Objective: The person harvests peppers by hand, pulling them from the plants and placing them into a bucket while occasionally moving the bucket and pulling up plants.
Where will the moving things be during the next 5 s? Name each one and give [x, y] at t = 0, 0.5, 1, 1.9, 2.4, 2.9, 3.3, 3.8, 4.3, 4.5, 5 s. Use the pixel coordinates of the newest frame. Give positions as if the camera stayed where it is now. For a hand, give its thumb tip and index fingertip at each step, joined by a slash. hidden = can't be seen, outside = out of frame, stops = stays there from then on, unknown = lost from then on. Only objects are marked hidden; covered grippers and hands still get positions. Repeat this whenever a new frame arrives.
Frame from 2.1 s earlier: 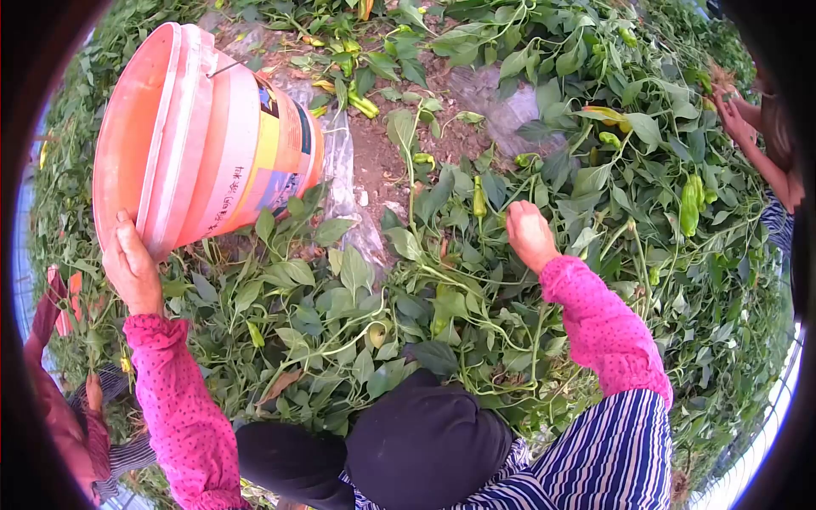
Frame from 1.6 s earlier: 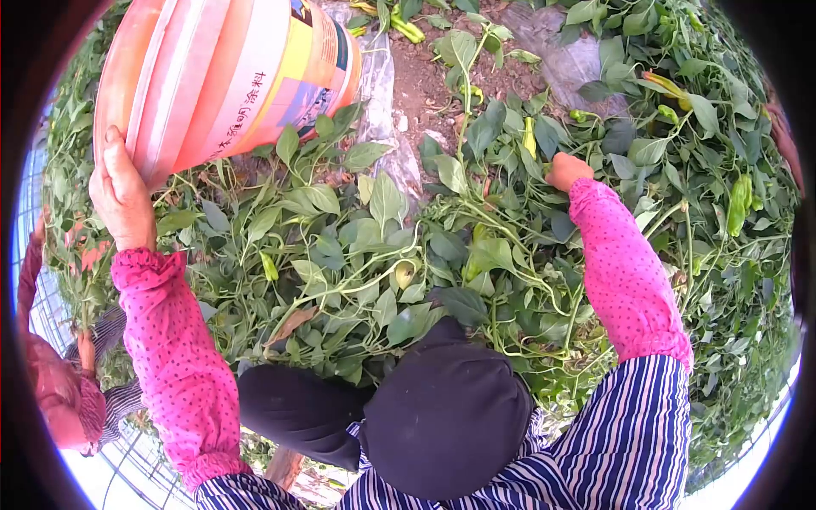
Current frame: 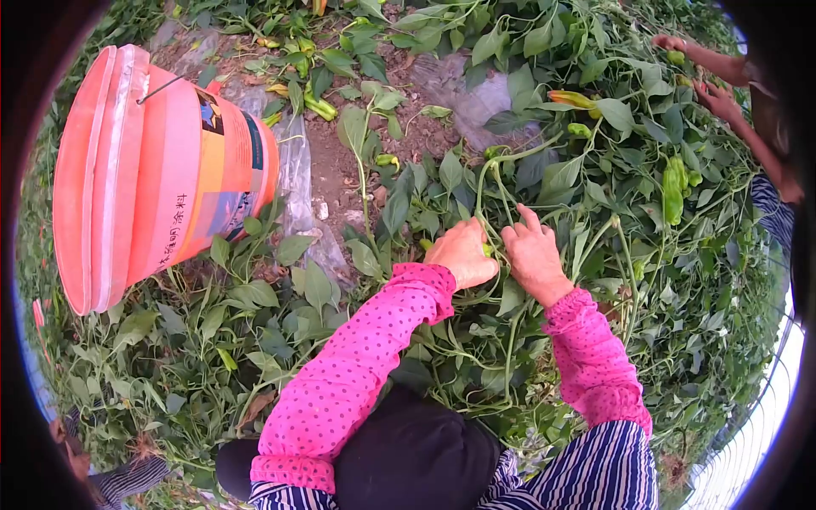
slim yellow-green pepper: [431, 246] [431, 309] hidden hidden [353, 347] [347, 339] [290, 318] [289, 371] [292, 420] [264, 450] hidden
small green pepper: hidden hidden hidden [408, 312] [400, 352] [348, 323] [348, 320] [329, 384] [315, 434] [295, 459] [57, 195]
wrinkled green pepper: [673, 191] [673, 191] [673, 191] [673, 191] [673, 191] [673, 191] [673, 191] [673, 191] [673, 191] [673, 191] [693, 180]
thin pepper plant branch: hidden hidden [414, 303] [427, 296] [400, 319] [371, 319] [373, 327] [380, 326] [377, 337] [373, 321] [383, 346]
left hand: [488, 258]/[476, 238] [459, 264]/[453, 272] [383, 351]/[387, 339] [365, 380]/[368, 367] [349, 359]/[349, 343] [342, 354]/[338, 331] [287, 331]/[276, 316] [364, 364]/[358, 319] [341, 413]/[340, 404] [300, 450]/[311, 432] unknown
right hand: [508, 251]/[512, 239] [508, 245]/[508, 234] [400, 321]/[400, 315] [395, 335]/[412, 325] [413, 344]/[395, 351] [382, 327]/[377, 331] [383, 297]/[383, 306] [372, 324]/[362, 328] [382, 348]/[383, 336] [394, 359]/[408, 345] [655, 174]/[670, 170]

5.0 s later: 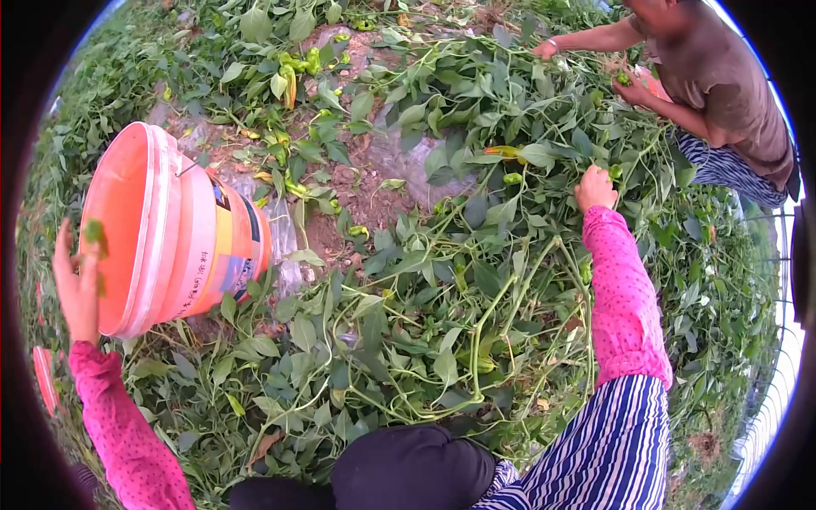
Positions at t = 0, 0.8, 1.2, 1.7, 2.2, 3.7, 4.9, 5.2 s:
orange plastic bucket: [175, 232] [175, 232] [175, 232] [202, 220] [207, 244] [198, 268] [93, 96] [109, 102]
wrinkled green pepper: [613, 176] [207, 308] [117, 252] hidden hidden hidden hidden hidden
left hand: [86, 247]/[73, 227] [249, 360]/[202, 275] [115, 277]/[97, 244] [97, 291]/[100, 287] [109, 310]/[113, 319] [124, 319]/[134, 331] unknown
right hand: [581, 185]/[593, 177] [194, 236]/[184, 256] [183, 86]/[196, 84] [147, 147]/[156, 151] [151, 164]/[160, 145] [162, 176]/[183, 161] [191, 67]/[194, 78] [236, 78]/[241, 86]

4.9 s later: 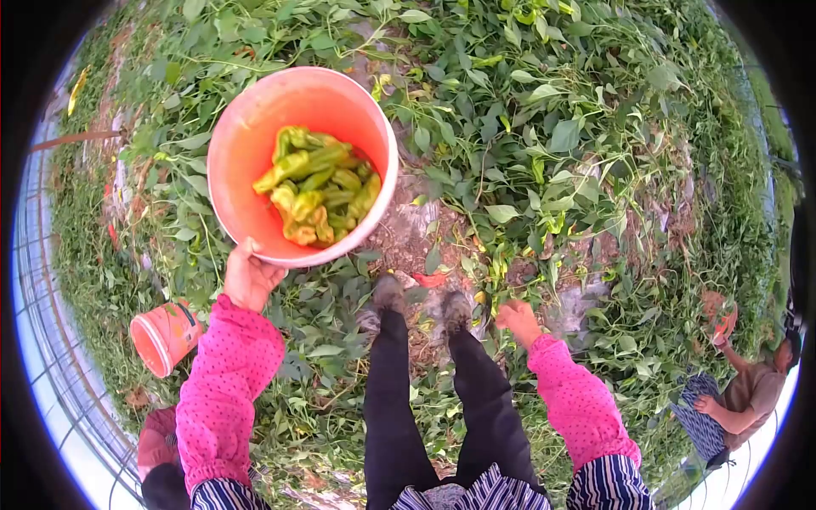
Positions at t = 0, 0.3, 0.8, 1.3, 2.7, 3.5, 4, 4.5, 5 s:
orange plastic bucket: [302, 166] [297, 110] [310, 115] stops
large pale green pepper: hidden hidden hidden hidden [535, 269] [439, 229] [444, 233] [443, 236] [455, 243]
long green pepper: hidden hidden hidden hidden hidden hidden hidden [554, 239] [494, 295]
left hand: [255, 239]/[267, 233] [278, 156]/[288, 159] [370, 226]/[375, 226] [421, 219]/[424, 216] [474, 266]/[474, 262] [441, 238]/[442, 229] [446, 243]/[447, 234] [445, 244]/[445, 236] [457, 248]/[458, 247]
right hand: [501, 303]/[497, 307] [518, 298]/[516, 299] [538, 246]/[533, 252] [561, 205]/[572, 201] [541, 285]/[531, 276] [546, 210]/[553, 200] [552, 223]/[556, 202] [552, 209]/[556, 212] [500, 270]/[492, 274]

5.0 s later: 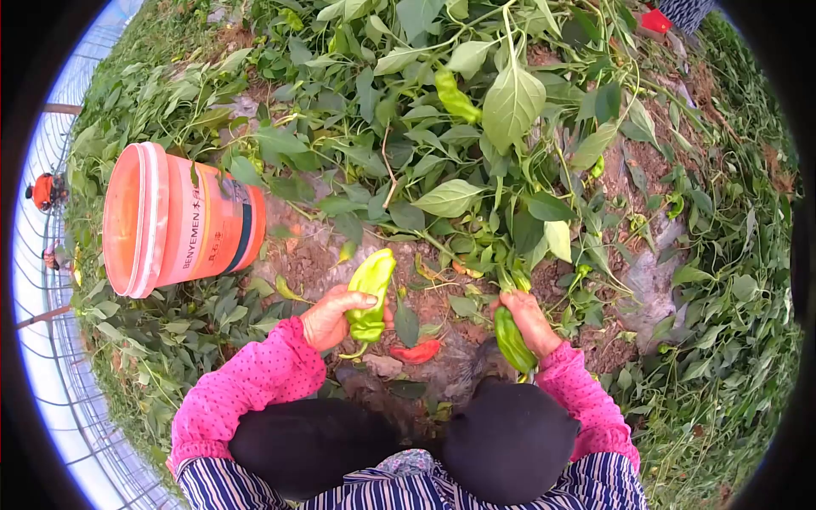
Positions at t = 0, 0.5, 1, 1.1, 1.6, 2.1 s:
large pale green pepper: [370, 293] [324, 310] hidden hidden hidden hidden
long green pepper: [513, 339] [325, 246] [124, 227] [132, 223] hidden hidden
leafy pepper plant: [535, 83] [535, 83] [535, 83] [534, 85] [565, 105] [531, 87]
left hand: [371, 302]/[387, 297] [316, 311]/[336, 258] [100, 210]/[86, 208] [115, 202]/[102, 186] [427, 262]/[432, 250] [554, 160]/[562, 148]
right hand: [503, 294]/[494, 307] [453, 246]/[438, 250] [526, 195]/[547, 168] [533, 184]/[543, 173] [592, 163]/[593, 174] [564, 138]/[568, 153]

